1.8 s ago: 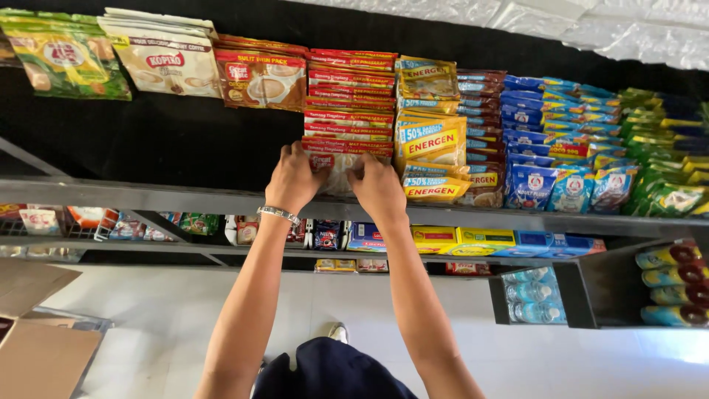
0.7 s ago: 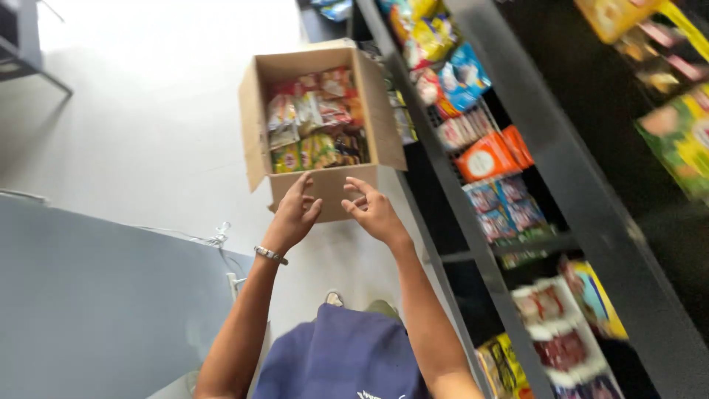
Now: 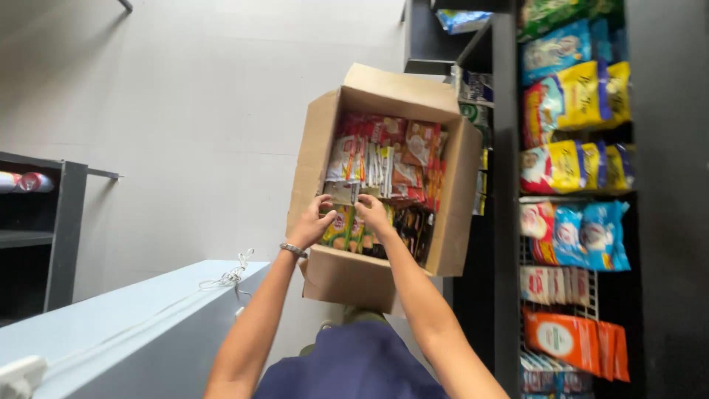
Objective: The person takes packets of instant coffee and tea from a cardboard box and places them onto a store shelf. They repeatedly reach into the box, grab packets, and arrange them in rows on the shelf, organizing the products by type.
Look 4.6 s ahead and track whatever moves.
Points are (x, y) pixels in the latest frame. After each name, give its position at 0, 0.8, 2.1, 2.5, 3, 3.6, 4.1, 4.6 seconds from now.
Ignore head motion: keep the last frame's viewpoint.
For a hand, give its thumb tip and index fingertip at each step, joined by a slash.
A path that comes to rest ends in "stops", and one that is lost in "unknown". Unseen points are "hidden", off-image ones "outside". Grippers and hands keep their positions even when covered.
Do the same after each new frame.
Great Taste White coffee packet: (347, 160) (347, 160) outside outside outside outside outside outside
left hand: (335, 213)/(329, 197) (336, 201)/(332, 192) outside outside outside outside outside outside
right hand: (355, 204)/(357, 196) (365, 196)/(365, 186) outside outside outside outside outside outside

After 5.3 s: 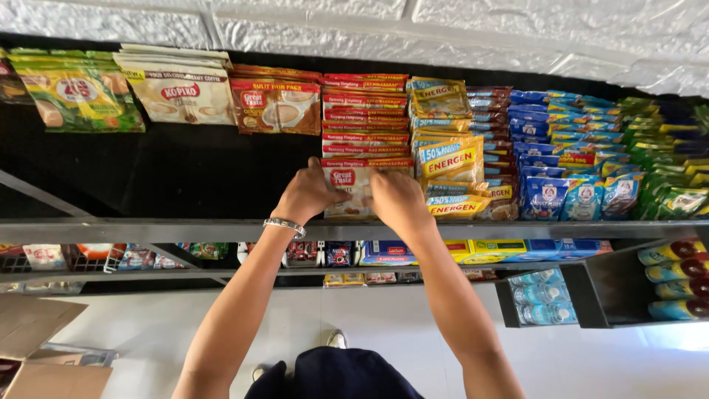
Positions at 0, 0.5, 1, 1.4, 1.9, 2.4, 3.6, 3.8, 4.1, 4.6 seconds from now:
left hand: (351, 198)/(320, 173) (349, 205)/(319, 168) (345, 200)/(326, 163) (342, 193)/(325, 153) (341, 198)/(326, 170) (217, 266)/(209, 235) outside outside outside outside
right hand: (374, 190)/(375, 169) (380, 188)/(377, 188) (385, 195)/(382, 196) (379, 195)/(382, 195) (368, 189)/(377, 185) (228, 255)/(226, 242) outside outside outside outside

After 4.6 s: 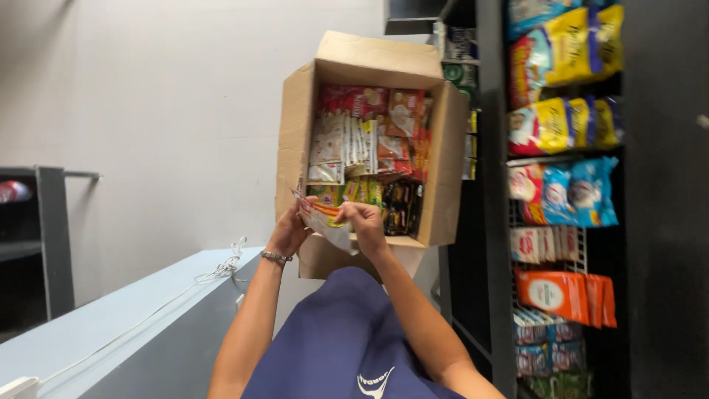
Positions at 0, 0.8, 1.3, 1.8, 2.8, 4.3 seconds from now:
Great Taste White coffee packet: (326, 221) outside outside outside outside outside
left hand: (293, 200)/(311, 199) outside outside outside outside (362, 204)/(365, 204)
right hand: (346, 207)/(338, 218) outside outside outside outside (368, 205)/(365, 198)

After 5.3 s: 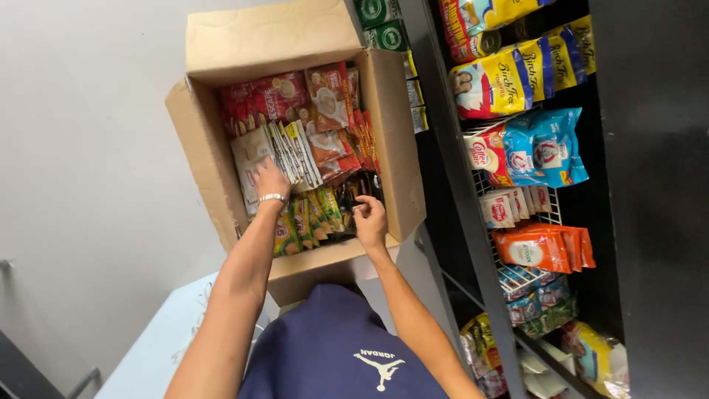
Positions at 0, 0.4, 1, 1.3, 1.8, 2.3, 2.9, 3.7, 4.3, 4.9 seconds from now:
cream Kopiko Blanca coffee packet: (254, 158) (314, 189) (462, 388) outside outside outside outside outside outside outside
left hand: (279, 176)/(267, 158) (298, 207)/(299, 187) (413, 356)/(431, 336) outside outside outside outside outside outside (286, 247)/(287, 239)
right hand: (355, 208)/(356, 199) (373, 221)/(375, 209) outside/(455, 396) outside outside outside outside outside outside (372, 254)/(371, 250)

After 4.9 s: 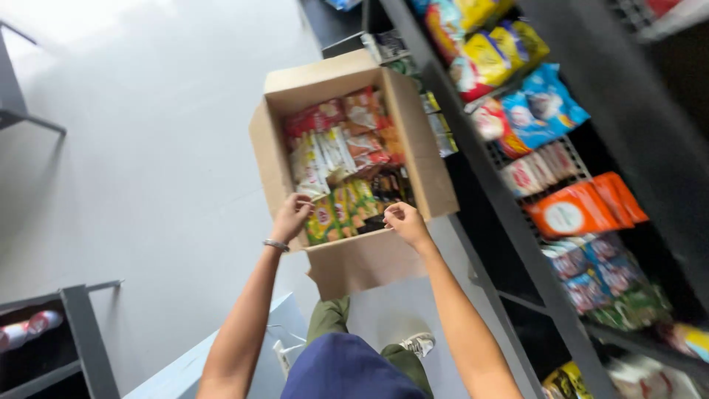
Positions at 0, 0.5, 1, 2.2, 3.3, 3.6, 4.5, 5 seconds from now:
cream Kopiko Blanca coffee packet: (311, 177) (301, 169) (387, 204) outside outside outside hidden hidden
left hand: (308, 206)/(310, 201) (294, 213)/(298, 210) (361, 207)/(363, 196) outside outside outside (371, 189)/(374, 183) (318, 206)/(320, 203)
right hand: (386, 213)/(386, 213) (316, 187)/(322, 190) (422, 217)/(426, 212) outside outside outside (442, 233)/(440, 235) (328, 177)/(336, 170)

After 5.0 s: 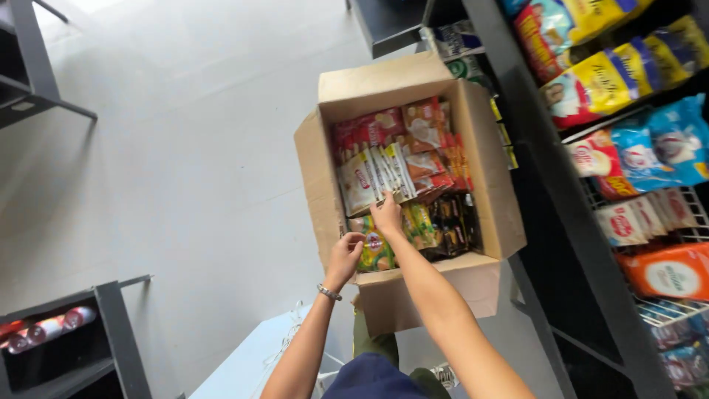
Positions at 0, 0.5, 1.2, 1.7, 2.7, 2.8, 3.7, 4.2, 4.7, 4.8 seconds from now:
cream Kopiko Blanca coffee packet: (358, 184) (366, 180) outside outside outside outside outside outside outside outside
left hand: (361, 240)/(363, 236) (367, 240)/(370, 236) (613, 379)/(625, 367) outside outside outside outside outside outside outside
right hand: (371, 203)/(380, 194) (376, 201)/(381, 202) outside outside outside outside outside outside outside outside

